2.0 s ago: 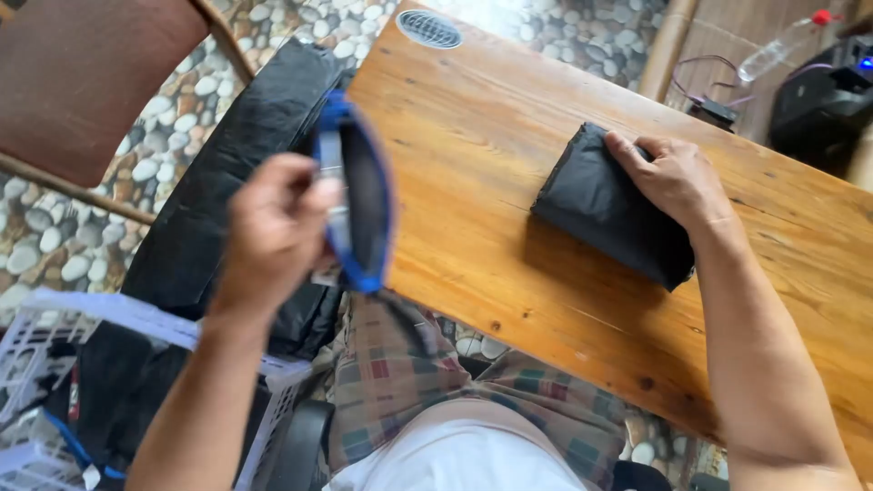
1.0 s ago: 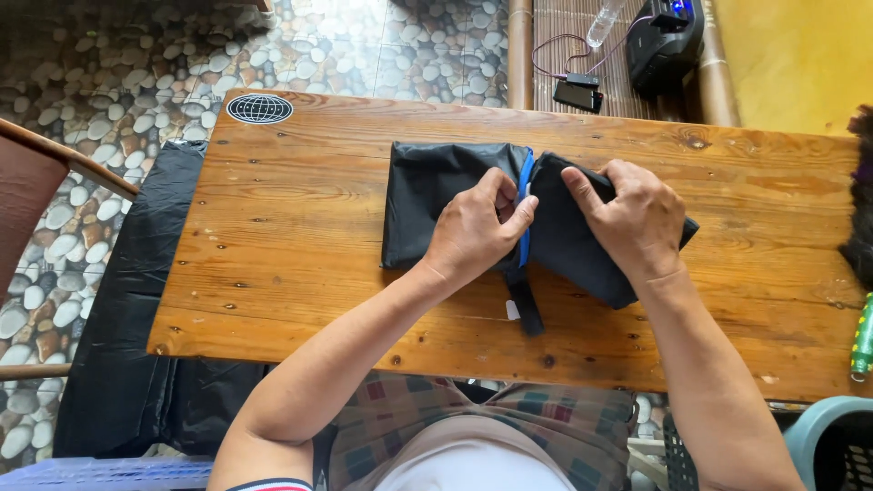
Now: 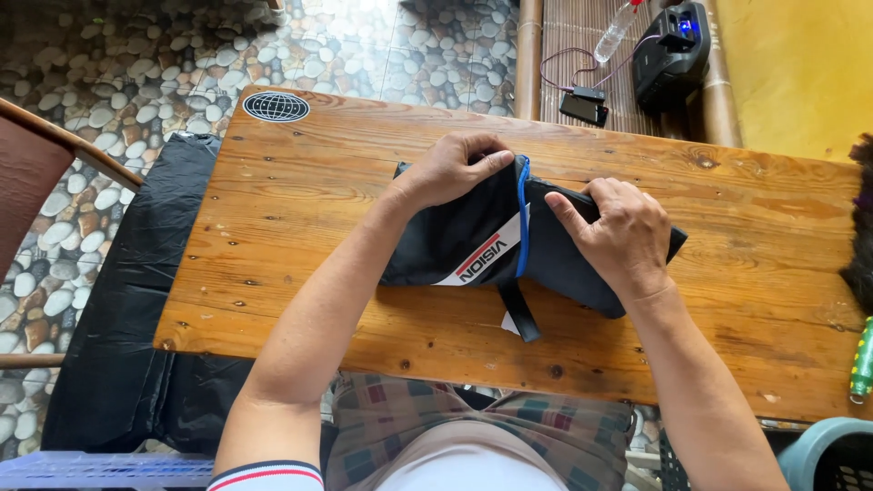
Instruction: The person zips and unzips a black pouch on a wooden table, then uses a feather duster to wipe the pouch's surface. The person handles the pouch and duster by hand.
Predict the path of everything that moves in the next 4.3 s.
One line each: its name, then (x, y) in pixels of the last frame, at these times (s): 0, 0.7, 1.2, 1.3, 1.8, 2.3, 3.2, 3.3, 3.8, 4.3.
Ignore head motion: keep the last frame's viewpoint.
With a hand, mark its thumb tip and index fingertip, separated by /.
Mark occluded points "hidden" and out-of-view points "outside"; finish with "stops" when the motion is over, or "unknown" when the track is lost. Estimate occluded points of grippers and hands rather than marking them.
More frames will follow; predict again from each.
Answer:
black pouch with blue zipper: (456, 225) (463, 218) (463, 218) (463, 217) (453, 214) (480, 189) (580, 112) (592, 129) (593, 179) (592, 216)
folded black fabric: (589, 245) (584, 249) (582, 249) (579, 250) (570, 253) (574, 249) (552, 238) (551, 242) (557, 255) hidden
left hand: (512, 154)/(516, 157) (526, 151)/(530, 149) (522, 151)/(528, 150) (523, 156)/(529, 157) (534, 167)/(536, 161) (534, 153)/(523, 111) (553, 210)/(517, 169) (548, 227)/(526, 180) (536, 249)/(529, 212) (552, 262)/(534, 217)
right hand: (550, 198)/(589, 208) (549, 200)/(586, 209) (550, 199)/(584, 212) (547, 199)/(581, 212) (552, 193)/(574, 209) (559, 186)/(582, 187) (596, 223)/(617, 181) (593, 230)/(634, 169) (597, 256)/(623, 184) (587, 265)/(597, 229)

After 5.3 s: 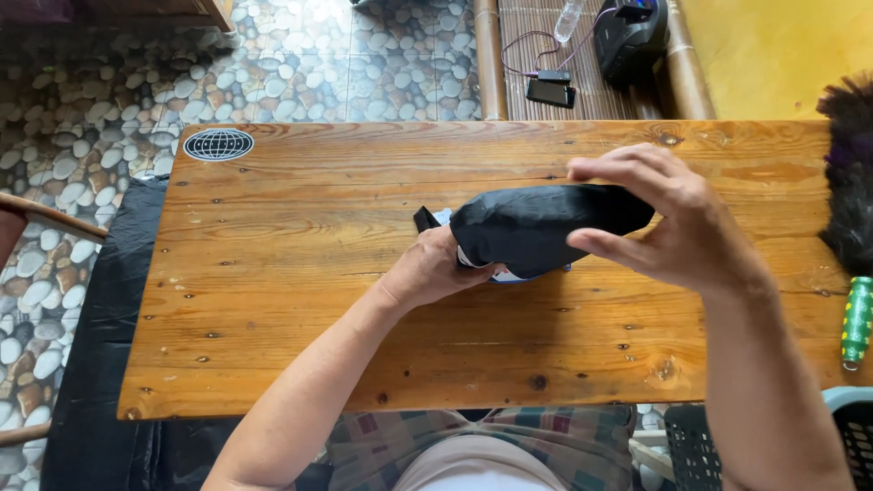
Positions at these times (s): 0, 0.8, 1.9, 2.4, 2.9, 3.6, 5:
black pouch with blue zipper: (539, 229) (542, 238) (548, 236) (480, 170) (462, 188) (526, 269) (523, 270)
folded black fabric: hidden hidden hidden hidden (564, 187) (540, 236) (527, 238)
left hand: (499, 266)/(496, 239) (496, 272)/(500, 215) (501, 276)/(492, 246) (482, 227)/(477, 212) (488, 229)/(501, 210) (519, 262)/(521, 216) (493, 221)/(485, 224)
right hand: (576, 244)/(577, 170) (569, 269)/(559, 191) (564, 245)/(589, 206) (550, 244)/(591, 140) (508, 224)/(539, 205) (563, 265)/(556, 232) (548, 232)/(551, 236)

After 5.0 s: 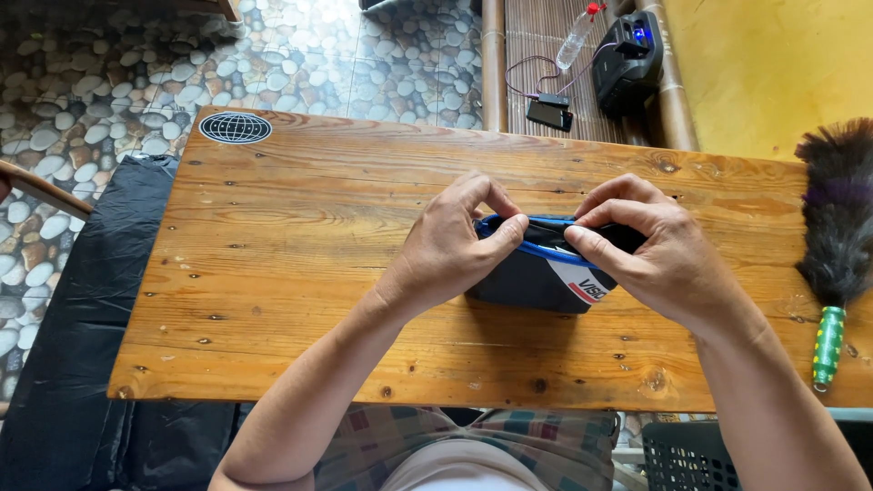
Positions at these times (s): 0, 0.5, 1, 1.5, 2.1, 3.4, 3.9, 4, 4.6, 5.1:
folded black fabric: (552, 237) (550, 237) (553, 239) (557, 238) (557, 238) (551, 258) (556, 258) (546, 256) hidden hidden
left hand: (523, 218)/(514, 222) (524, 223)/(508, 230) (527, 214)/(507, 226) (545, 274)/(514, 220) (538, 263)/(510, 241) (533, 269)/(519, 258) (534, 267)/(519, 257) (534, 266)/(518, 255) (526, 280)/(525, 250) (523, 269)/(503, 262)
right hand: (573, 234)/(572, 238) (567, 240)/(575, 222) (579, 245)/(577, 231) (569, 283)/(567, 226) (567, 276)/(576, 229) (566, 277)/(574, 277) (566, 278)/(586, 247) (567, 277)/(568, 260) (569, 274)/(570, 265) (567, 272)/(571, 271)

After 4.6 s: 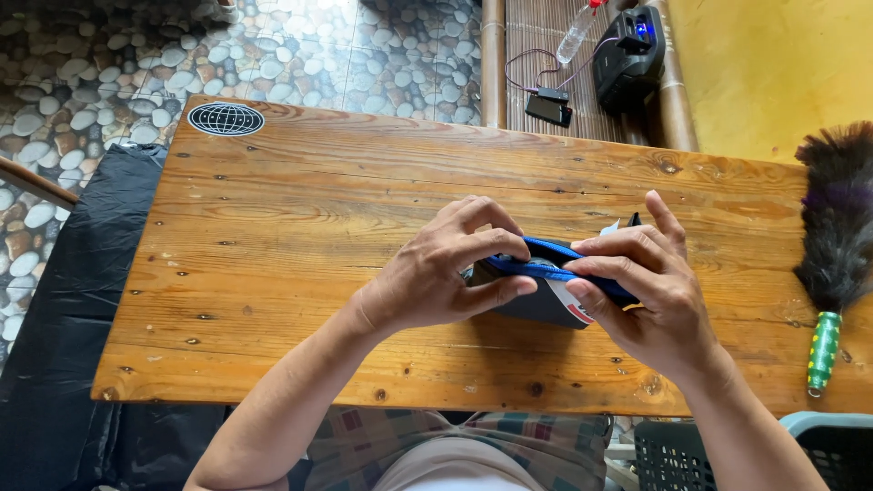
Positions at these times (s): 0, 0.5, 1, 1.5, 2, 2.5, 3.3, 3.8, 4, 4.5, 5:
black pouch with blue zipper: (548, 284) (547, 285) (549, 285) (549, 284) (538, 284) (537, 287) (525, 290) (532, 288) (532, 288) (545, 279) (554, 277)
left hand: (529, 289)/(527, 257) (526, 276)/(504, 269) (527, 273)/(523, 263) (526, 272)/(536, 249) (528, 269)/(533, 254) (527, 266)/(527, 250) (525, 266)/(529, 244) (522, 269)/(509, 253) (521, 269)/(512, 248) stops
right hand: (572, 282)/(573, 272) (570, 279)/(574, 278) (569, 276)/(574, 280) (568, 277)/(572, 273) (566, 279)/(558, 258) (566, 277)/(559, 259) (469, 267)/(481, 235) (477, 250)/(477, 246) (462, 261)/(470, 242) (470, 249)/(449, 212) (507, 266)/(468, 239)

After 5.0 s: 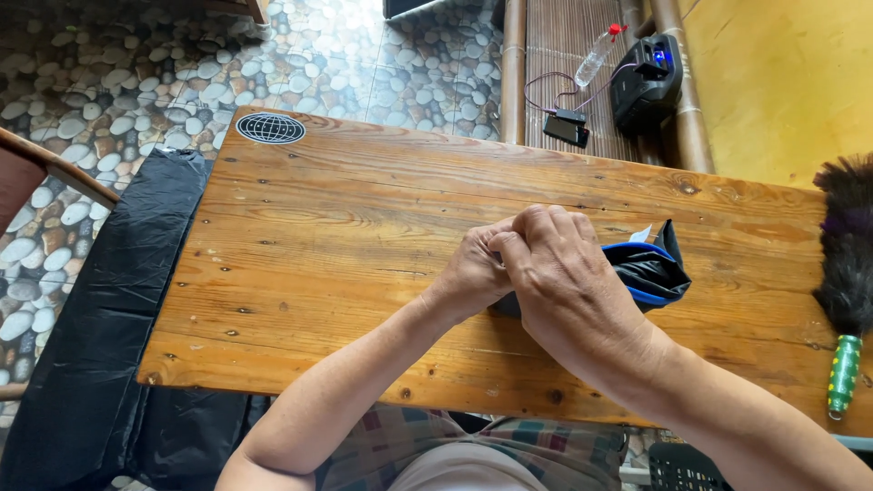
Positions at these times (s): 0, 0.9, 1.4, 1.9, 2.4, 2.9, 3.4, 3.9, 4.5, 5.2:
black pouch with blue zipper: (584, 282) (584, 287) (591, 284) (593, 285) (587, 291) (583, 298) (583, 289) (580, 289) (552, 275) (572, 285)
folded black fabric: (644, 273) (655, 277) (662, 279) (671, 273) (672, 273) (673, 274) (674, 274) (627, 260) (575, 245) (589, 255)
left hand: (547, 271)/(547, 253) (549, 281)/(547, 264) (529, 252)/(546, 265) (552, 266)/(557, 256) (556, 268)/(564, 251) (543, 260)/(558, 236) (543, 259)/(536, 246) (538, 252)/(531, 245) (510, 234)/(507, 221) (576, 280)/(555, 264)
right hand: (539, 270)/(503, 243) (506, 300)/(507, 272) (516, 253)/(544, 257) (543, 247)/(558, 265) (549, 245)/(574, 265) (558, 238)/(576, 262) (531, 242)/(551, 254) (558, 234)/(571, 250) (595, 287)/(603, 250) (597, 291)/(589, 268)

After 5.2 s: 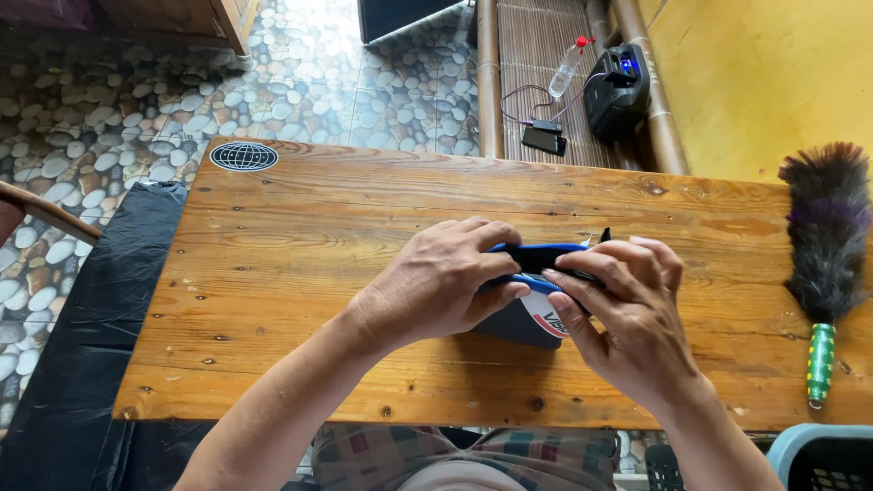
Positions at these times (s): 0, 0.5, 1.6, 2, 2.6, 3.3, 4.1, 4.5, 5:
black pouch with blue zipper: (529, 293) (534, 291) (549, 295) (548, 297) (547, 298) (548, 301) (541, 301) stops
folded black fabric: (543, 263) (551, 267) (575, 276) (574, 277) (574, 278) (575, 278) hidden hidden hidden
left hand: (529, 289)/(512, 274) (531, 285)/(507, 274) (554, 293)/(537, 275) (553, 294)/(536, 275) (553, 296)/(533, 279) (551, 295)/(524, 283) (541, 286)/(537, 258) (547, 297)/(552, 271) (544, 293)/(537, 280)
right hand: (554, 298)/(545, 276) (549, 309)/(555, 284) (571, 315)/(586, 287) (582, 314)/(585, 286) (578, 309)/(599, 294) (565, 298)/(561, 248) (563, 292)/(560, 269) (564, 292)/(562, 271) (554, 296)/(560, 253)

